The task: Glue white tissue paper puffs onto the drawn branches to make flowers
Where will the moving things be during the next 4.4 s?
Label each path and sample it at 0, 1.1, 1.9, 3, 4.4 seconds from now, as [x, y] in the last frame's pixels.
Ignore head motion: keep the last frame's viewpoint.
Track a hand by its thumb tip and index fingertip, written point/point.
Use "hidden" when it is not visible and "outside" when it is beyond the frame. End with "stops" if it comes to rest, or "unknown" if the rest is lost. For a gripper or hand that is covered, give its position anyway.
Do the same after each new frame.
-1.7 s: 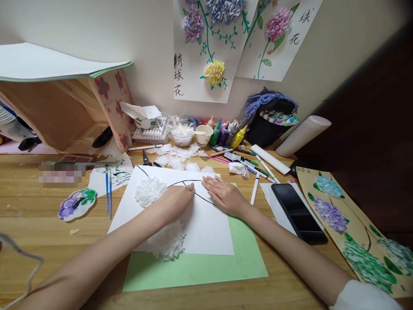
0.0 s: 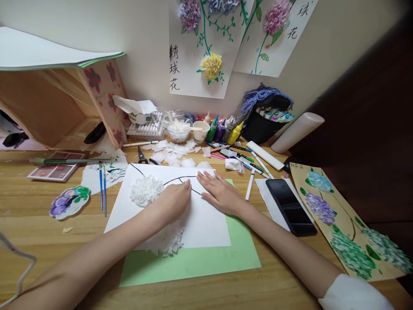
right hand: [203, 196]/[195, 177] [214, 188]/[203, 177] [208, 196]/[198, 179] [204, 199]/[198, 176] [206, 195]/[200, 176]

